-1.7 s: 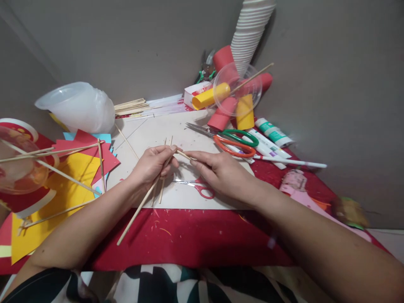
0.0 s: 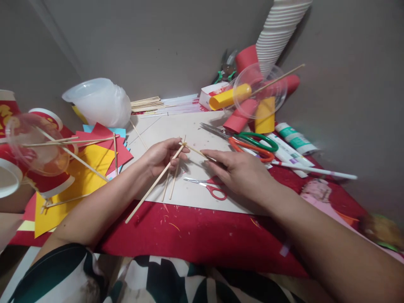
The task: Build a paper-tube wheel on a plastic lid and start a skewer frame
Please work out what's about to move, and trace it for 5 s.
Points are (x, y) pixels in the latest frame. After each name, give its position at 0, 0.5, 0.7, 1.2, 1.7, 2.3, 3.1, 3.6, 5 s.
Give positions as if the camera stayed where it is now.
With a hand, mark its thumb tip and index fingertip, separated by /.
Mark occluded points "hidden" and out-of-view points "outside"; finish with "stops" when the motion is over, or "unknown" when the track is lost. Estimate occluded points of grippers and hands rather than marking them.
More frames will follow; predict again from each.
pair of wooden skewers tied at one end: (194, 151) (194, 150) (194, 151) (194, 150) (185, 143) (182, 142) (183, 147) (183, 146) (183, 140)
left hand: (181, 141)/(188, 151) (182, 141)/(188, 148) (182, 141)/(187, 147) (185, 141)/(188, 149) (165, 132)/(166, 136) (163, 133)/(165, 135) (164, 138)/(166, 143) (165, 138)/(167, 142) (162, 133)/(164, 136)
right hand: (209, 162)/(198, 152) (207, 161)/(197, 152) (206, 161)/(196, 153) (206, 162)/(196, 153) (213, 156)/(204, 147) (212, 154)/(201, 153) (210, 162)/(208, 156) (211, 157)/(207, 158) (214, 148)/(207, 152)

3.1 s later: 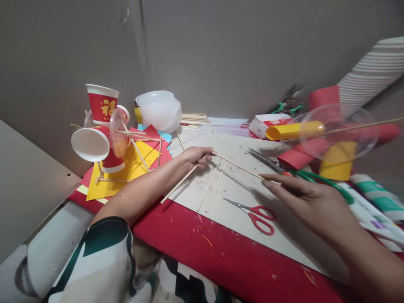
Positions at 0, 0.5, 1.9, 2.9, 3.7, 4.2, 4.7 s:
pair of wooden skewers tied at one end: (232, 163) (233, 163) (235, 157) (237, 157) (232, 154) (236, 152) (236, 150)
left hand: (211, 150)/(215, 155) (212, 150)/(216, 154) (211, 145)/(214, 148) (210, 145)/(214, 144) (206, 138)/(216, 143) (212, 137)/(215, 141) (210, 137)/(215, 138)
right hand: (266, 186)/(259, 180) (267, 181)/(259, 181) (274, 174)/(261, 175) (275, 173)/(264, 178) (270, 176)/(261, 171) (270, 173)/(257, 168) (275, 170)/(264, 162)

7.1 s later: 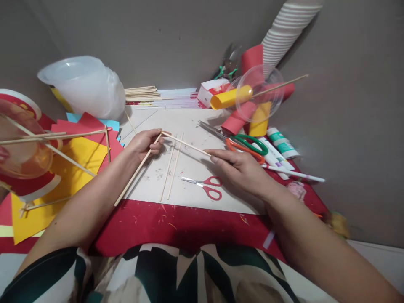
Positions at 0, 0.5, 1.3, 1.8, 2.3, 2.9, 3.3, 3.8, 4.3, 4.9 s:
pair of wooden skewers tied at one end: (182, 142) (188, 136) (165, 116) (164, 116) (167, 113) (171, 109) (206, 131) (203, 134) (204, 136) (199, 139)
single wooden skewer: (168, 169) (168, 169) (168, 169) (168, 169) (177, 142) (264, 141) (314, 124) (294, 130) (281, 131) (264, 131)
left hand: (161, 130)/(168, 133) (159, 130)/(163, 132) (140, 121)/(145, 126) (140, 121)/(145, 125) unknown
right hand: (212, 160)/(201, 153) (225, 144)/(225, 131) (185, 165)/(183, 163) (178, 167)/(181, 166) (195, 155)/(188, 157) (240, 154)/(232, 150) (268, 128)/(256, 136) (257, 134)/(248, 142) (251, 135)/(244, 142) (242, 136)/(237, 140)

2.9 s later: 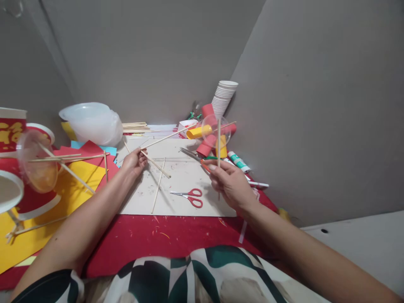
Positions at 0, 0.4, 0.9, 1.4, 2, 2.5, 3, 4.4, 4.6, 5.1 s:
pair of wooden skewers tied at one end: (162, 139) (187, 153) (185, 156) (186, 157) (183, 160) (190, 164) (182, 150) (181, 165) (185, 168) (188, 175)
single wooden skewer: (219, 157) (235, 147) (233, 152) (228, 154) (216, 154) (204, 159) (211, 159) (194, 175) (192, 177) (190, 178)
left hand: (141, 147)/(144, 150) (158, 152)/(163, 155) (159, 151)/(167, 158) (159, 153)/(166, 159) (162, 158)/(160, 164) (194, 158)/(189, 155) (192, 148)/(191, 152) (206, 140)/(208, 141) (207, 142)/(207, 145) (204, 145)/(206, 148)
right hand: (208, 166)/(205, 165) (218, 149)/(216, 155) (217, 154)/(214, 160) (215, 155)/(212, 160) (210, 157)/(208, 159) (204, 161)/(201, 163) (214, 156)/(202, 159) (197, 167)/(191, 177) (196, 168)/(191, 179) (192, 170)/(188, 181)

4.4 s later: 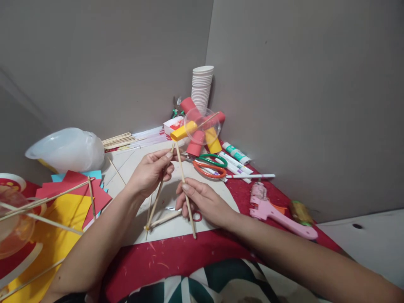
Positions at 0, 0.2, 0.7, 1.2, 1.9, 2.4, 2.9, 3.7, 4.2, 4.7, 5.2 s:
pair of wooden skewers tied at one end: (158, 189) (164, 191) (172, 196) (162, 204) (166, 208) (168, 211) (169, 210) (170, 209) stops
single wooden skewer: (185, 187) (183, 189) (180, 192) (165, 197) (169, 203) (171, 208) (171, 207) (173, 206) stops
small clear bag of rubber bands: hidden hidden hidden hidden hidden hidden hidden (162, 145) (152, 137) (154, 143) (155, 142)
left hand: (179, 154)/(184, 152) (182, 154)/(186, 156) (183, 156)/(187, 158) (172, 162)/(177, 162) (178, 170)/(182, 171) (182, 173)/(186, 173) (182, 173)/(186, 174) (185, 175)/(185, 176) stops
right hand: (180, 184)/(178, 195) (178, 186)/(179, 197) (174, 188)/(176, 199) (186, 207)/(186, 208) (165, 116)/(164, 118) unknown

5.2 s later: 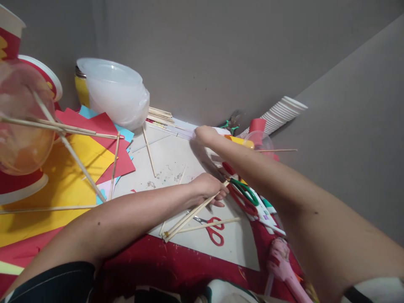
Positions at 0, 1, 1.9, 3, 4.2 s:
pair of wooden skewers tied at one end: (193, 212) (192, 211) (194, 208) (229, 231) (249, 232)
single wooden skewer: (198, 210) (197, 210) (201, 207) (234, 228) (251, 229)
thin rubber band: hidden hidden (318, 183) (283, 202) (289, 208)
left hand: (222, 189)/(230, 192) (223, 189)/(229, 192) (240, 183)/(249, 190) (302, 215)/(273, 203) (309, 211)/(280, 197)
right hand: (192, 141)/(195, 138) (202, 131)/(203, 127) (326, 177)/(316, 177) (300, 201)/(280, 193) (303, 219)/(273, 205)

